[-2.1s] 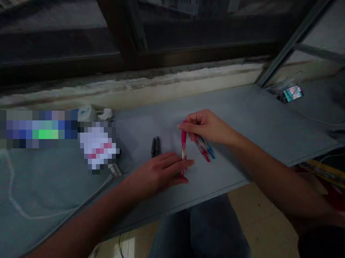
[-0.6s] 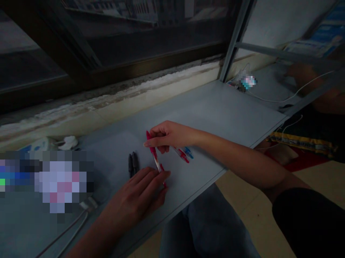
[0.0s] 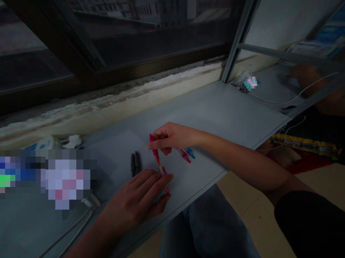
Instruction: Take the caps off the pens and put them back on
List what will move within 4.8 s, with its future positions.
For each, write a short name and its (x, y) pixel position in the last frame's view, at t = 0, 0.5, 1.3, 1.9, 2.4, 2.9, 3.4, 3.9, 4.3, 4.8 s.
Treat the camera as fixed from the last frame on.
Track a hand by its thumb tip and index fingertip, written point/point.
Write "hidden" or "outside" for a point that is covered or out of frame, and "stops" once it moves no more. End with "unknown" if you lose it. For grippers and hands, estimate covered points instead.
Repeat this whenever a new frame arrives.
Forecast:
red pen: (160, 165) (158, 159) (174, 149) hidden hidden (172, 150) stops
black pen: (139, 163) (139, 163) (140, 174) (148, 159) (146, 159) (146, 155) (149, 153) (150, 151) (146, 155) (145, 156)
left hand: (165, 191)/(171, 180) (163, 187)/(171, 174) (144, 171)/(135, 181) (150, 169)/(146, 163) (142, 165)/(146, 179) (142, 165)/(147, 169) (147, 164)/(152, 167) (149, 165)/(153, 167) (146, 163)/(151, 165) (145, 162)/(148, 165)
right hand: (142, 153)/(158, 151) (141, 144)/(154, 145) (151, 150)/(165, 149) (138, 148)/(169, 158) (147, 160)/(159, 153) (152, 150)/(154, 142) (151, 127)/(152, 118) (152, 115)/(156, 113) (150, 132)/(150, 128) (153, 144)/(154, 135)

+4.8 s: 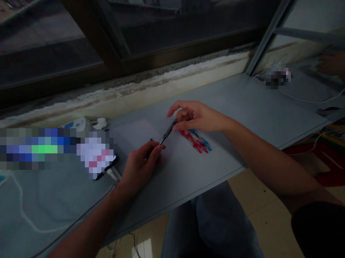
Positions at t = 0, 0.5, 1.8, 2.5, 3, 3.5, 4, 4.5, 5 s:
red pen: (190, 140) (190, 140) (190, 140) (190, 140) (190, 140) (190, 140) (182, 143) stops
red pen: (196, 140) (196, 140) (196, 140) (196, 140) (196, 140) (194, 138) (187, 142) (189, 145) (189, 145)
blue pen: (199, 138) (199, 138) (199, 138) (199, 138) (199, 138) (198, 136) (191, 140) (198, 149) (198, 149)
black pen: (162, 142) (160, 147) (174, 151) (176, 149) (175, 150) (171, 152) (171, 146) (175, 144) (175, 144)
black pen: (153, 143) (153, 143) (153, 143) (153, 143) (153, 143) (153, 143) (153, 143) (149, 151) (157, 145)
left hand: (162, 148)/(164, 151) (163, 149)/(165, 152) (180, 177)/(186, 165) (178, 175)/(184, 170) (179, 177)/(185, 171) (177, 173)/(181, 166) (176, 165)/(181, 158) (161, 152)/(152, 140) (160, 148)/(159, 144)
right hand: (171, 131)/(172, 123) (170, 133)/(178, 134) (164, 131)/(180, 135) (164, 137)/(175, 139) (163, 140)/(176, 140) (191, 134)/(204, 137) (184, 139)/(195, 140) (178, 129)/(179, 128) (161, 141)/(179, 142)

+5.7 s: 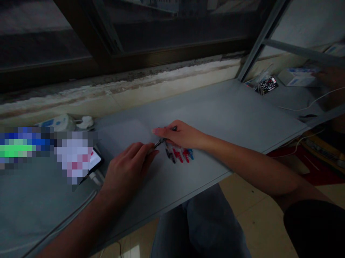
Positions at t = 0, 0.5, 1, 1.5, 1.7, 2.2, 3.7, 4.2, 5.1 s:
black pen: (156, 145) (161, 152) (166, 159) (153, 153) (153, 153) (149, 147) (155, 139) (150, 144) (151, 142)
left hand: (156, 154)/(154, 150) (158, 161)/(159, 166) (166, 169)/(157, 187) (157, 159)/(152, 170) (158, 158)/(152, 169) (152, 154)/(151, 150) (152, 153)/(157, 161) (150, 152)/(153, 160) (149, 149)/(154, 158)
right hand: (152, 132)/(174, 142) (153, 147)/(178, 147) (157, 154)/(184, 148) (164, 151)/(164, 137) (161, 140)/(169, 141) (163, 133)/(164, 127) (166, 110)/(163, 106) (161, 126)/(164, 120) (158, 126)/(167, 124)

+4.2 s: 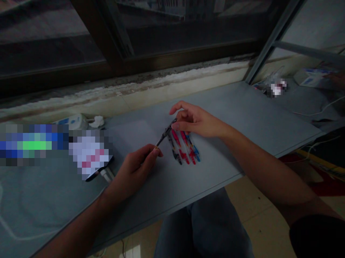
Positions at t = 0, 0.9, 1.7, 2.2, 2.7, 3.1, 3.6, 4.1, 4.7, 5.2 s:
black pen: (158, 144) (160, 142) (160, 146) (171, 151) (170, 156) (170, 157) (171, 153) (170, 159) (159, 148) (163, 151)
left hand: (158, 152)/(160, 159) (157, 149)/(161, 158) (158, 154)/(162, 146) (173, 178)/(181, 176) (174, 184)/(181, 183) (175, 187)/(181, 187) (174, 183)/(183, 184) (177, 187)/(184, 178) (163, 167)/(170, 162) (171, 170)/(174, 162)
right hand: (170, 126)/(172, 120) (167, 127)/(175, 125) (165, 127)/(187, 134) (162, 133)/(181, 138) (163, 139)/(178, 140) (163, 141)/(176, 142) (163, 141)/(174, 141) (164, 141)/(171, 143) (174, 132)/(182, 136) (180, 139)/(188, 142)

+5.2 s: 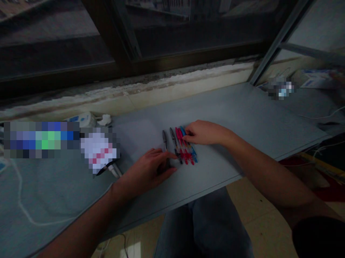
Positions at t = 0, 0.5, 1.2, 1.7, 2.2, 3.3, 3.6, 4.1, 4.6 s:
red pen: (181, 146) (171, 149) stops
red pen: (187, 147) (176, 149) stops
blue pen: (190, 145) (178, 147) (178, 147) (177, 132) (175, 140) (157, 140) (157, 138) (159, 135) (165, 131)
black pen: (176, 146) (166, 147) stops
black pen: (167, 149) (163, 146) (159, 145) (160, 149) stops
left hand: (174, 168)/(177, 160) (173, 163)/(178, 157) (173, 166)/(179, 163) (174, 164)/(174, 152) (166, 153)/(168, 153) (153, 143)/(155, 155) (152, 142)/(155, 153) (154, 143)/(158, 151) (163, 148)/(164, 147)
right hand: (184, 139)/(191, 141) (173, 142)/(180, 145) (174, 142)/(181, 145) (170, 132)/(178, 128) (167, 126)/(187, 148) (173, 131)/(180, 135) (174, 127)/(180, 130) (174, 124)/(177, 125) (183, 107)/(184, 104)

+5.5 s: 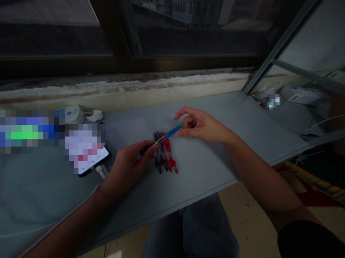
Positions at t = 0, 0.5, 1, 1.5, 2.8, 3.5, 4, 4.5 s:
red pen: (170, 153) (170, 153) (170, 153) (170, 153) (170, 153) (170, 153) (176, 151) (176, 139)
blue pen: (161, 140) (159, 144) (172, 151) (172, 154) (172, 148) (188, 136) (200, 154) (200, 154)
black pen: (157, 153) (157, 153) (157, 153) (157, 153) (157, 153) (157, 153) (157, 153) (158, 143)
left hand: (157, 148)/(158, 148) (156, 150)/(157, 148) (171, 176)/(181, 174) (176, 183)/(184, 177) (175, 174)/(179, 163) (174, 172)/(179, 152) (169, 163)/(174, 155) (167, 161)/(170, 156)
right hand: (174, 135)/(178, 131) (173, 134)/(186, 142) (169, 132)/(182, 137) (165, 134)/(177, 140) (166, 141)/(176, 141) (180, 124)/(188, 130) (170, 143)/(179, 144) (172, 139)/(181, 145)

